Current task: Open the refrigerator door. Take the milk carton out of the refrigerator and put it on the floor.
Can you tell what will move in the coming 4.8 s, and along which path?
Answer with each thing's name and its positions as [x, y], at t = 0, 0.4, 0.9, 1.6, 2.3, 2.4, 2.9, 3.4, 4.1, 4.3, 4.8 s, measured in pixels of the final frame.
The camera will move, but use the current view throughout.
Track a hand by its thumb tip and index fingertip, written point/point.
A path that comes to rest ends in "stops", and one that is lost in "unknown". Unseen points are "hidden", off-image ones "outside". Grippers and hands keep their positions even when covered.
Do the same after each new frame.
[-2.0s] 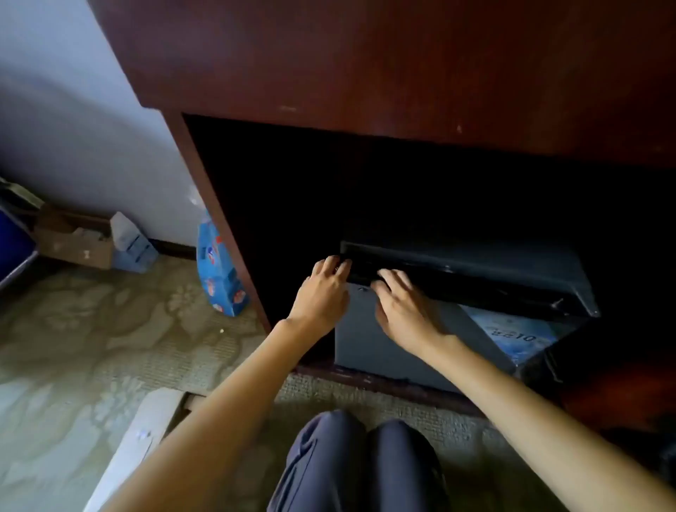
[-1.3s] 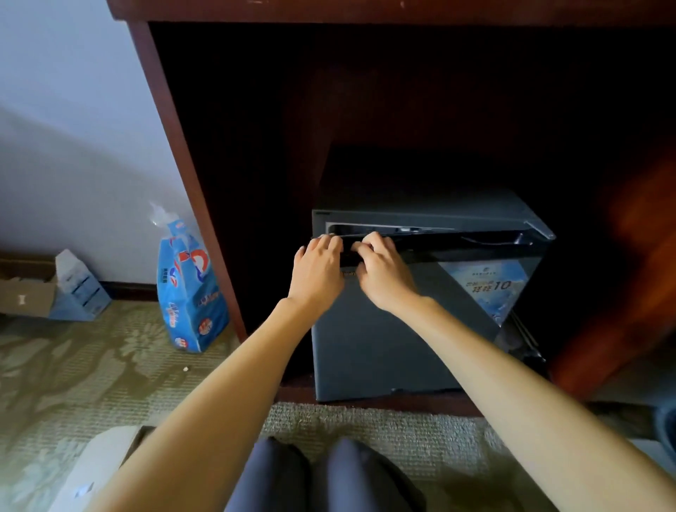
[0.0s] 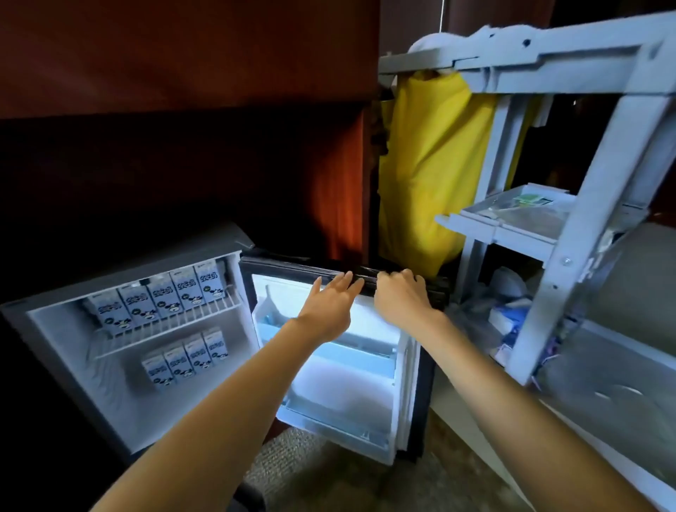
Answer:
mini fridge door: [336, 361] [348, 330] [344, 311] stops
cow-print milk carton: [111, 311] [111, 311] [111, 311] [111, 311] [116, 310] [116, 310] [130, 306] [141, 313] [366, 454] outside outside
cow-print milk carton: [210, 280] [210, 280] [210, 280] [210, 280] [215, 281] [216, 280] [211, 284] [203, 300] [408, 458] outside outside
left hand: [337, 300]/[359, 270] [336, 269]/[350, 245] [292, 284]/[301, 253] [104, 361]/[111, 344] [138, 319]/[114, 310] [140, 322]/[119, 310] [135, 316]/[115, 309] [143, 324]/[133, 313] [371, 454]/[359, 439] outside/[422, 489] outside
right hand: [386, 289]/[386, 281] [396, 272]/[391, 239] [354, 289]/[351, 258] [177, 351]/[171, 324] [212, 290]/[229, 267] [211, 292]/[228, 269] [209, 297]/[218, 283] [194, 313]/[208, 299] [402, 475]/[416, 449] outside outside

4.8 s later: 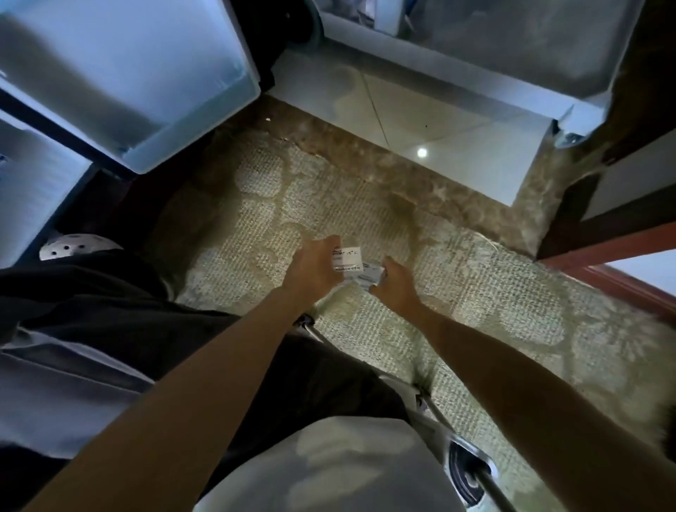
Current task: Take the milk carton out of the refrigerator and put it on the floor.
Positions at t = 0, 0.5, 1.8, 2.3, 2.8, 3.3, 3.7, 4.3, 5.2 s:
cow-print milk carton: [346, 261] [350, 272] [402, 268] [405, 278] stops
cow-print milk carton: [371, 276] [376, 292] stops
left hand: [341, 271]/[336, 253] [342, 282]/[340, 262] [358, 265]/[362, 256] [319, 214]/[317, 205] outside outside outside outside outside
right hand: [363, 287]/[376, 274] [381, 303]/[387, 284] [398, 277]/[415, 263] [374, 249]/[381, 225] [31, 77]/[39, 76] outside outside outside outside

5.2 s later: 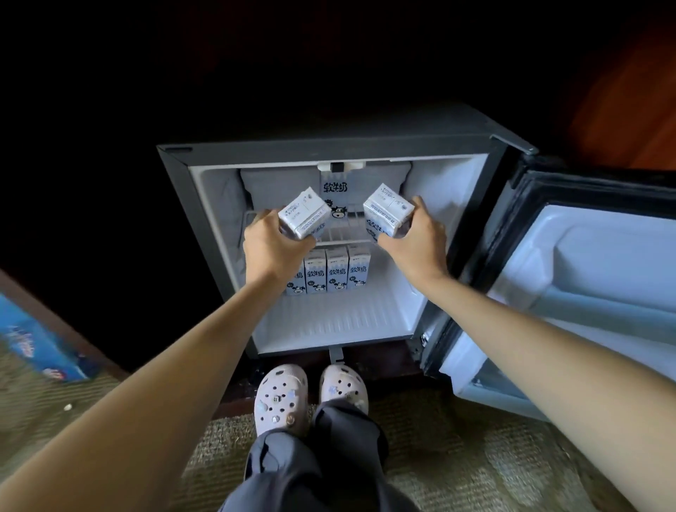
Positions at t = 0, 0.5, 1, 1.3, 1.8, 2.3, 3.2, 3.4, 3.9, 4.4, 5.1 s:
cow-print milk carton: [304, 215] [509, 419] outside outside outside outside outside outside outside outside outside
cow-print milk carton: [387, 212] [588, 429] outside outside outside outside outside stops
left hand: [311, 232]/[295, 221] [491, 439]/[458, 388] outside outside outside outside outside outside outside outside [567, 451]/[553, 430]
right hand: [382, 238]/[394, 221] [570, 463]/[599, 418] outside outside outside outside outside outside outside outside [655, 504]/[627, 463]

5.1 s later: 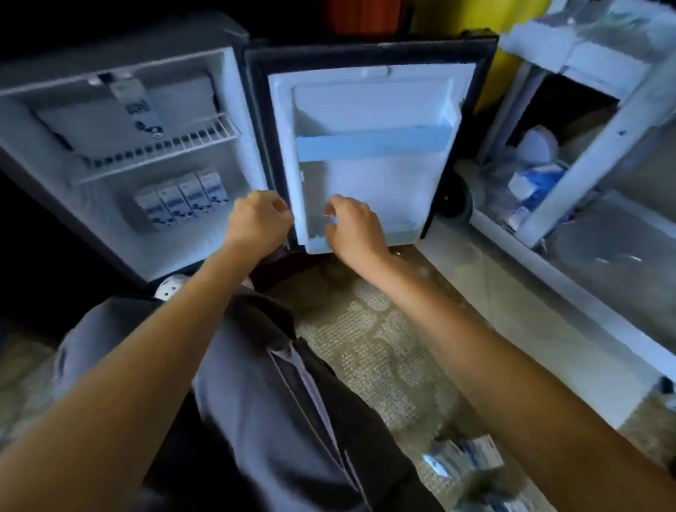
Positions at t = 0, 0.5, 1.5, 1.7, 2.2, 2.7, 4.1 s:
cow-print milk carton: [138, 109] [138, 109] [131, 111] [124, 117] [157, 189] [176, 197] [185, 197]
cow-print milk carton: [213, 188] [213, 188] [213, 188] [213, 188] [213, 188] [207, 184] [239, 214]
left hand: [283, 208]/[287, 207] [111, 173]/[131, 181] [123, 127]/[107, 114] [143, 129]/[106, 99] [177, 194]/[160, 190] [187, 206]/[177, 199] [201, 203]/[187, 194]
right hand: [335, 221]/[329, 211] [189, 168]/[191, 166] [136, 139]/[152, 124] [135, 145]/[148, 130] [178, 229]/[188, 212] [214, 192]/[204, 162] [239, 214]/[247, 201]

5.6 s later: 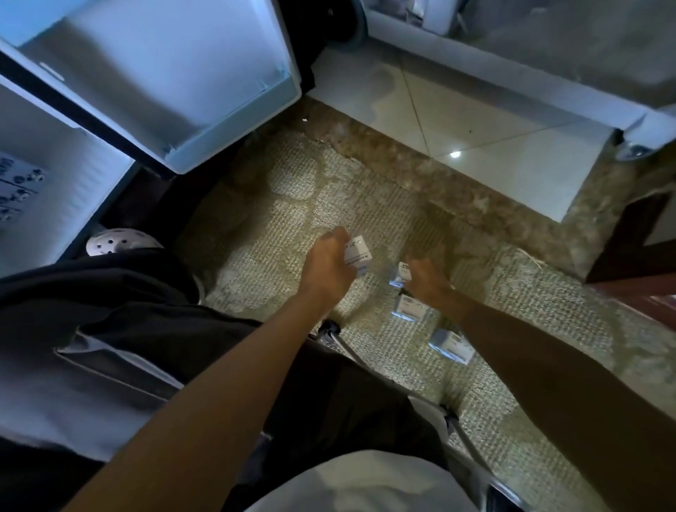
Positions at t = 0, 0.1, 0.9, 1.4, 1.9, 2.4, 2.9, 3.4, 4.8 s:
cow-print milk carton: [357, 254] [358, 258] [410, 238] [497, 271] [480, 286] [479, 294] stops
cow-print milk carton: outside outside outside outside outside outside outside outside [25, 185]
left hand: [349, 267]/[348, 249] [348, 268]/[347, 250] [408, 241]/[412, 230] [409, 258]/[422, 246] [398, 276]/[410, 268] [383, 232]/[393, 226] [84, 115]/[100, 106] outside outside
right hand: [408, 280]/[411, 266] [410, 280]/[412, 266] [399, 253]/[409, 224] [489, 279]/[509, 270] [480, 297]/[497, 283] [454, 239]/[452, 225] [156, 107]/[143, 96] outside [41, 188]/outside

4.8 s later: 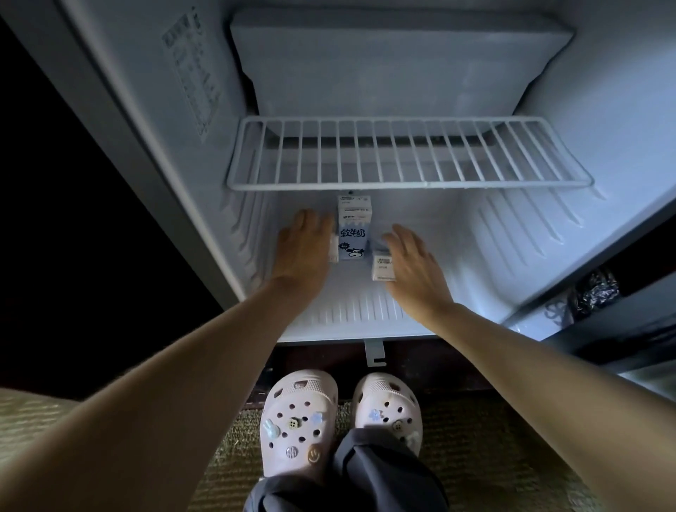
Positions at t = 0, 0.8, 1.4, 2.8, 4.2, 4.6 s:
cow-print milk carton: [383, 265] [523, 411] hidden outside hidden hidden
cow-print milk carton: [332, 245] [437, 403] hidden hidden hidden hidden
left hand: [314, 250]/[326, 212] [422, 406]/[424, 351] unknown
right hand: [392, 281]/[384, 239] [522, 413]/[538, 369] unknown

